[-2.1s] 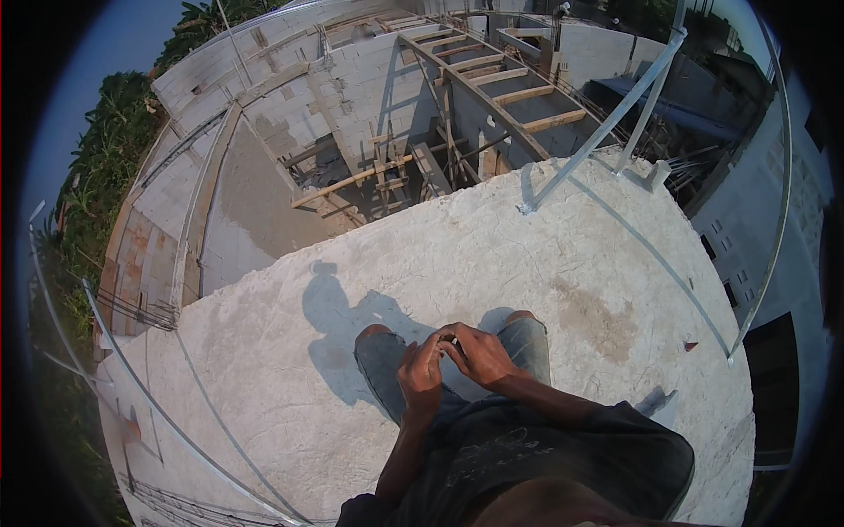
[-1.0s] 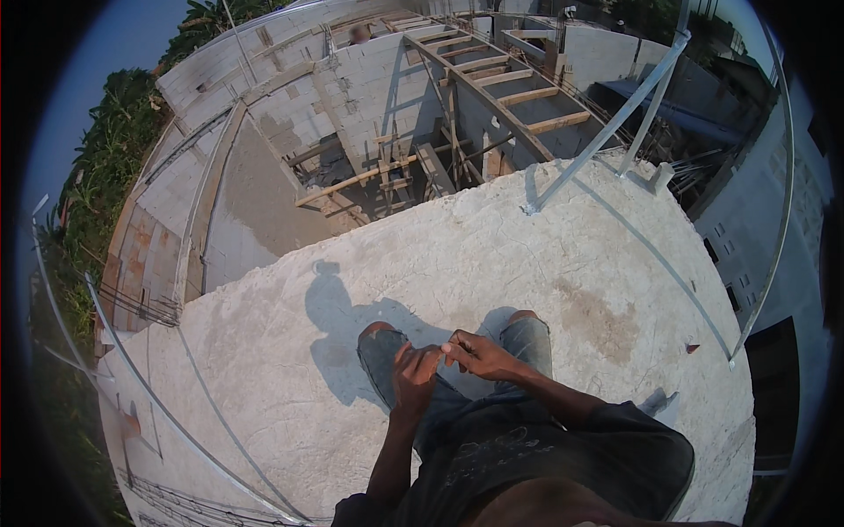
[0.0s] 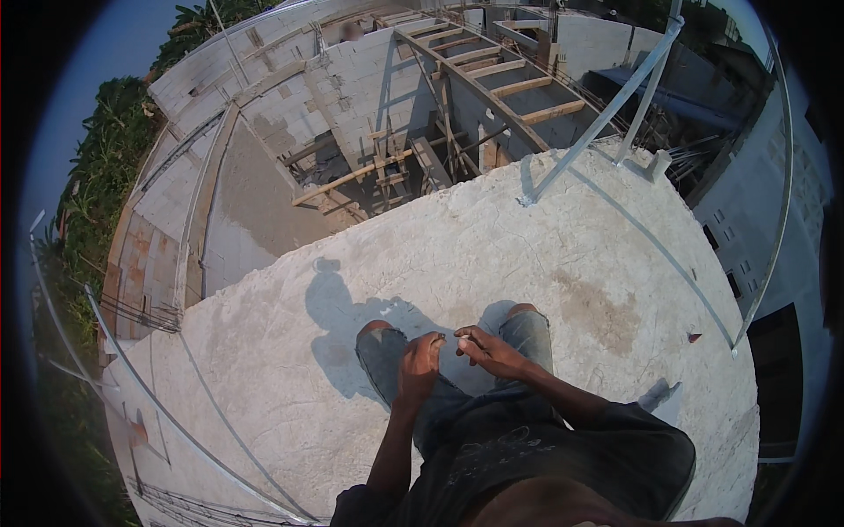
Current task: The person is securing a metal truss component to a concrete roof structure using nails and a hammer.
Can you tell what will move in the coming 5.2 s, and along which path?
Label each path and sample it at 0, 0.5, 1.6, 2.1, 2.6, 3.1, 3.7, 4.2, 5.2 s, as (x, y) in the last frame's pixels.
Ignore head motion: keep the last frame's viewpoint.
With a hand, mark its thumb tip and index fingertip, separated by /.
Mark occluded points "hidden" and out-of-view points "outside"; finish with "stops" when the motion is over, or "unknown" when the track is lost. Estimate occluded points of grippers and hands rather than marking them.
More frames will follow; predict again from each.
small metal nails: (437, 339) (345, 323) (362, 328) (363, 328) (364, 325) (406, 326) (443, 346) hidden hidden
left hand: (439, 346)/(438, 339) (351, 320)/(345, 311) (365, 323)/(360, 316) (367, 324)/(362, 317) (366, 324)/(362, 315) (401, 333)/(400, 323) (440, 353)/(443, 342) (446, 391)/(455, 379) (447, 388)/(456, 378)
right hand: (462, 345)/(460, 343) (511, 370)/(521, 340) (514, 364)/(520, 342) (513, 363)/(520, 342) (511, 352)/(517, 333) (512, 353)/(516, 334) (515, 353)/(518, 336) (514, 345)/(519, 327) (628, 222)/(637, 203)

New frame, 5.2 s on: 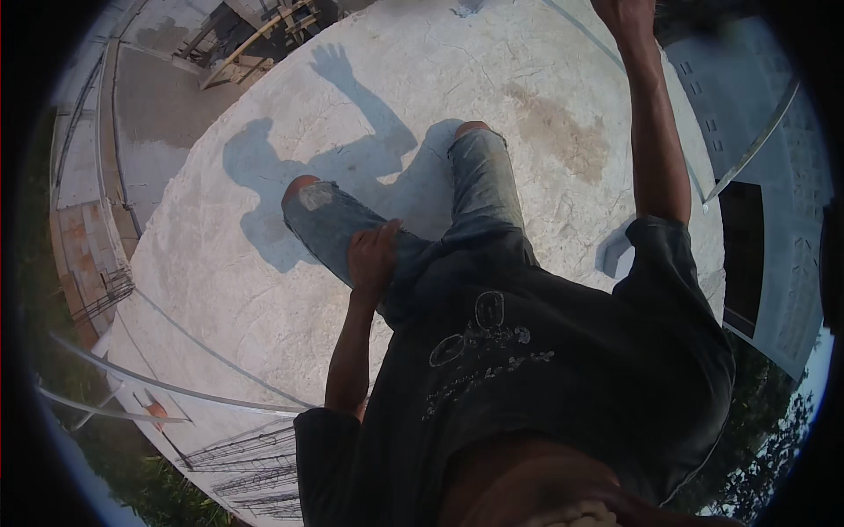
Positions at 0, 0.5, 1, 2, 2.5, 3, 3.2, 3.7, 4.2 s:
small metal nails: hidden hidden (335, 182) (326, 179) (425, 142) hidden hidden hidden hidden
left hand: (391, 243)/(397, 229) (371, 244)/(374, 230) (333, 196)/(335, 181) (327, 190)/(327, 177) (426, 140)/(430, 133) unknown
right hand: (581, 40)/(592, 23) (442, 238)/(432, 224) (464, 190)/(482, 160) (486, 183)/(491, 166) (519, 281)/(526, 273) (487, 299)/(502, 298) (489, 293)/(500, 289) (588, 316)/(591, 310) (569, 333)/(571, 324)

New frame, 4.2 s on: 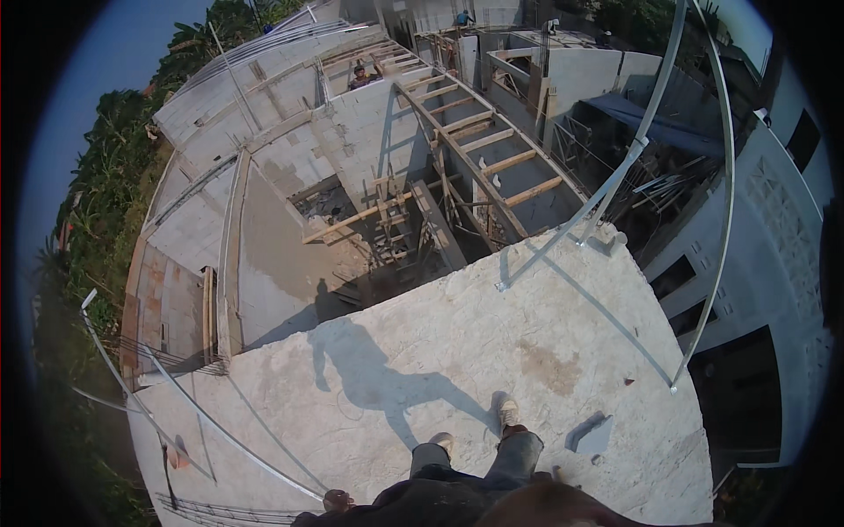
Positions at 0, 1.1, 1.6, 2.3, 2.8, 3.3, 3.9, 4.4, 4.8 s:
small metal nails: hidden hidden (409, 511) (433, 434) (426, 454) (419, 471) (427, 512) (393, 513) (383, 488)
left hand: (348, 478)/(346, 477) (416, 524)/(415, 521) (400, 504)/(395, 505) (432, 429)/(429, 427) (405, 500)/(404, 499) (420, 467)/(419, 467) (425, 509)/(427, 509) (399, 508)/(398, 506) (374, 481)/(376, 481)
right hand: (528, 474)/(533, 471) (521, 425)/(529, 422) (507, 416)/(516, 410) (503, 394)/(512, 392) (481, 413)/(485, 401) (496, 408)/(492, 397) (479, 408)/(471, 397) (459, 414)/(455, 405) (433, 379)/(430, 370)

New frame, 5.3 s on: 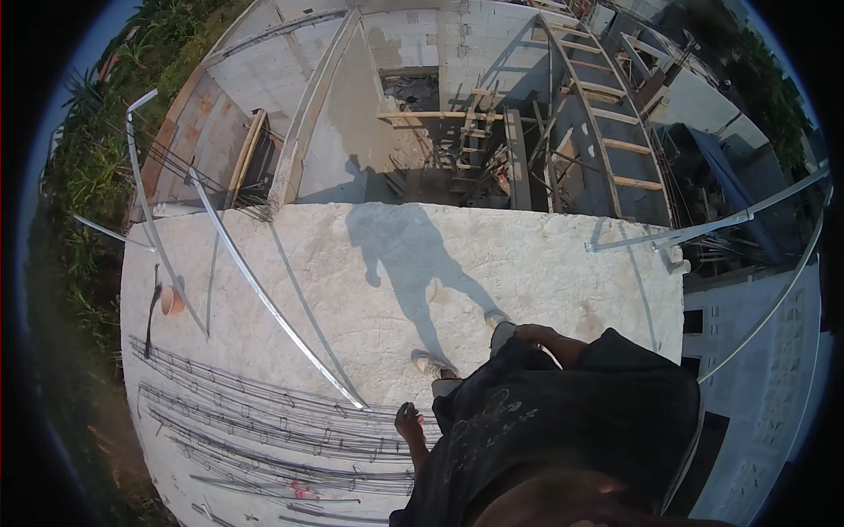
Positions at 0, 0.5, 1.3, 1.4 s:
small metal nails: (407, 411) (367, 434) (315, 448) (315, 449)
left hand: (410, 404)/(409, 402) (371, 432)/(365, 430) (305, 448)/(309, 448) (305, 448)/(309, 448)
right hand: (513, 342)/(516, 337) (427, 343)/(433, 328) (277, 307)/(279, 300) (281, 311)/(284, 303)

